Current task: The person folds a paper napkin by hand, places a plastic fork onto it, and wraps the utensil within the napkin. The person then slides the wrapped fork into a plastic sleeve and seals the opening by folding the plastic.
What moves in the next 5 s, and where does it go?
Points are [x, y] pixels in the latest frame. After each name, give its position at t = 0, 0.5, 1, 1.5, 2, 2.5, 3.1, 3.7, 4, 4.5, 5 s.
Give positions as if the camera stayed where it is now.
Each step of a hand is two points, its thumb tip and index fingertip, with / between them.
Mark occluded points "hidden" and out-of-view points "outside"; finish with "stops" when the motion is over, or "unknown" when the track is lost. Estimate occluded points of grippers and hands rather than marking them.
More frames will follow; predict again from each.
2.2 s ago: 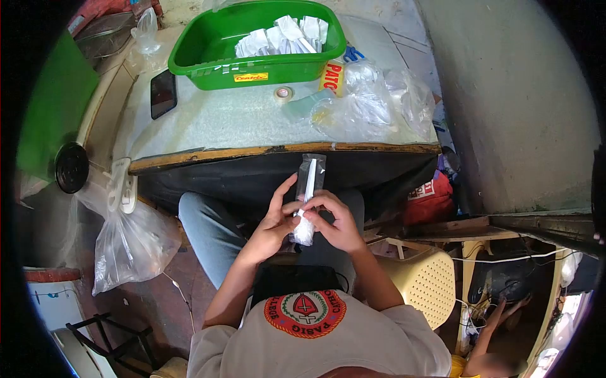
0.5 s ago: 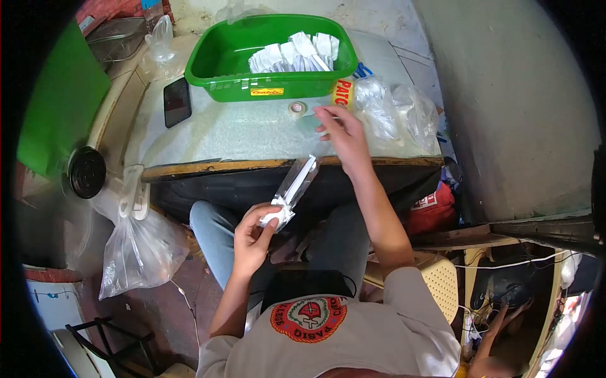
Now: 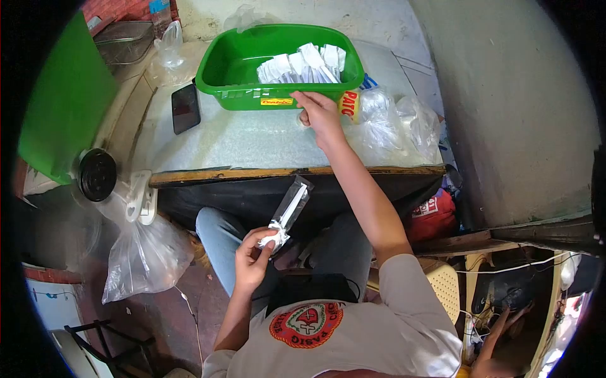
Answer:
clear plastic sleeve with napkin-wrapped fork: [286, 214] [288, 214] [292, 215] [292, 214] [291, 212] [299, 180] stops
small piece of clear tape: hidden hidden [300, 86] [305, 80] [302, 73] [304, 155] [302, 178] hidden hidden hidden hidden
left hand: [273, 244]/[277, 233] [274, 242]/[277, 232] [277, 242]/[281, 232] [277, 240]/[281, 231] [275, 238]/[279, 228] [283, 201]/[289, 184] [290, 198]/[295, 181] stops
right hand: [297, 93]/[292, 94] [300, 92]/[304, 93] [300, 79]/[301, 86] [300, 73]/[303, 80] [302, 66]/[304, 74] [310, 153]/[312, 152] [314, 181]/[310, 180] [316, 179]/[314, 175] [317, 180]/[315, 174] [310, 183]/[317, 174] [304, 193]/[312, 171]

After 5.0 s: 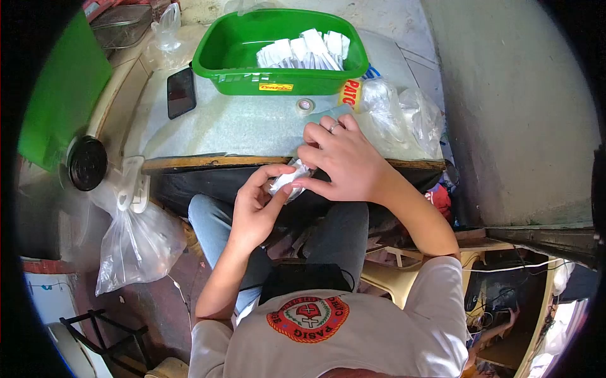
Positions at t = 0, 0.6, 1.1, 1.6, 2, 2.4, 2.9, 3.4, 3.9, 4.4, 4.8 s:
clear plastic sleeve with napkin-wrapped fork: [300, 171] [301, 170] [305, 175] [307, 177] [313, 179] [307, 191] [317, 196] [311, 206] [308, 201] [316, 215] [309, 213]
left hand: [291, 188]/[293, 169] [290, 190]/[300, 176] [294, 194]/[302, 183] [294, 196]/[301, 186] [293, 200]/[300, 189] [283, 197]/[293, 189] [304, 203]/[308, 189] [305, 197]/[302, 191] [296, 190]/[295, 187] [308, 205]/[310, 203] [301, 201]/[298, 196]
right hand: [302, 183]/[311, 160] [306, 182]/[318, 164] [320, 174]/[324, 168] [318, 176]/[329, 168] [329, 171]/[347, 155] [328, 193]/[313, 182] [326, 200]/[325, 191] [315, 217]/[311, 213] [327, 216]/[317, 211] [323, 219]/[317, 209] [318, 225]/[314, 224]

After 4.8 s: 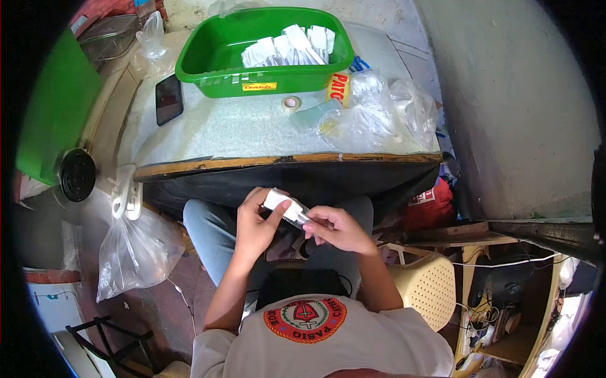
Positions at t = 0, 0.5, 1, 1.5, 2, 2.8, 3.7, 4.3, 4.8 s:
clear plastic sleeve with napkin-wrapped fork: [296, 214] [290, 207] [318, 36] [305, 49] [305, 41] hidden hidden hidden hidden
left hand: [287, 202]/[284, 197] [286, 198]/[296, 189] [324, 14]/[316, 11] [311, 32]/[301, 26] [296, 23]/[294, 18] [340, 46]/[322, 13] [338, 33]/[324, 25] [331, 36]/[327, 29] [398, 67]/[406, 50]
right hand: [307, 226]/[302, 225] [307, 231]/[297, 227] [331, 231]/[337, 220] [331, 226]/[334, 219] stops

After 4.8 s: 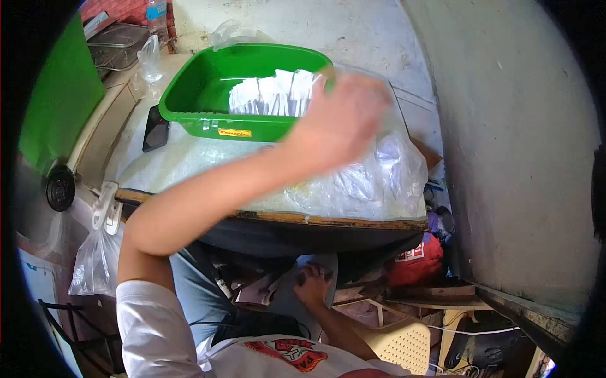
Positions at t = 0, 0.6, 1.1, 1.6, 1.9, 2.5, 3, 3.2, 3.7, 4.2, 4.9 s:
left hand: [373, 126]/[384, 105] outside outside outside outside outside outside outside [266, 303]/[276, 297] [192, 281]/[189, 270] [194, 281]/[190, 270]

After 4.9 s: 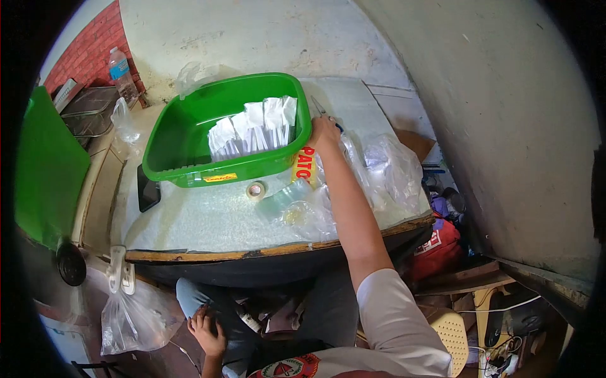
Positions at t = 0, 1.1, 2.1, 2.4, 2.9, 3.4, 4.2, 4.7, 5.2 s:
white paper napkin: hidden [315, 101] [340, 79] [360, 63] [269, 305] [260, 319] [257, 330] [254, 333] [241, 331]
left hand: [218, 323]/[212, 314] [217, 322]/[213, 313] [217, 324]/[212, 314] [215, 325]/[212, 318] [228, 311]/[241, 296] [247, 318]/[245, 303] [249, 322]/[251, 310] [243, 324]/[250, 318] [230, 314]/[240, 313]
right hand: [302, 136]/[312, 126] [324, 102]/[325, 104] [354, 91]/[351, 85] [384, 82]/[376, 73] [277, 323]/[282, 318] [267, 326]/[263, 325] [257, 320]/[248, 317] [256, 324]/[248, 321] [259, 329]/[252, 328]

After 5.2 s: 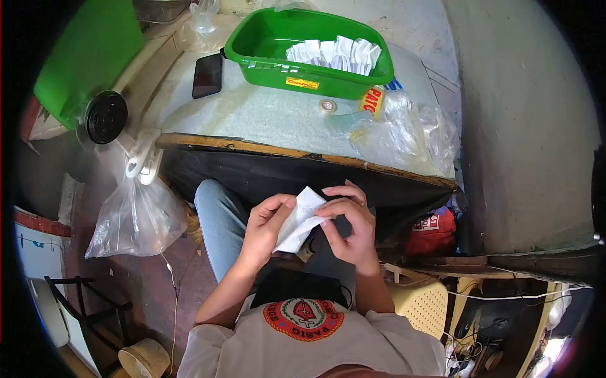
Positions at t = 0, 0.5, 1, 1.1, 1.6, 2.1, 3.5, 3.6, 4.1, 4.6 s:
white paper napkin: [300, 220] [308, 230] [308, 224] [308, 224] [308, 223] [307, 223] [308, 235] [310, 235] [311, 233] [307, 223]
left hand: [291, 202]/[301, 203] [300, 208]/[310, 201] [299, 208]/[308, 201] [299, 207]/[308, 200] [298, 205]/[306, 200] [298, 206]/[307, 200] [304, 204]/[309, 200] [306, 207]/[310, 201] [309, 209]/[312, 201] [302, 201]/[306, 197]
right hand: [323, 219]/[322, 214] [321, 206]/[322, 198] [318, 204]/[323, 198] [319, 203]/[324, 197] [317, 202]/[322, 195] [317, 203]/[323, 196] [316, 201]/[321, 197] [317, 200]/[322, 196] [319, 199]/[326, 195] [326, 211]/[329, 201]

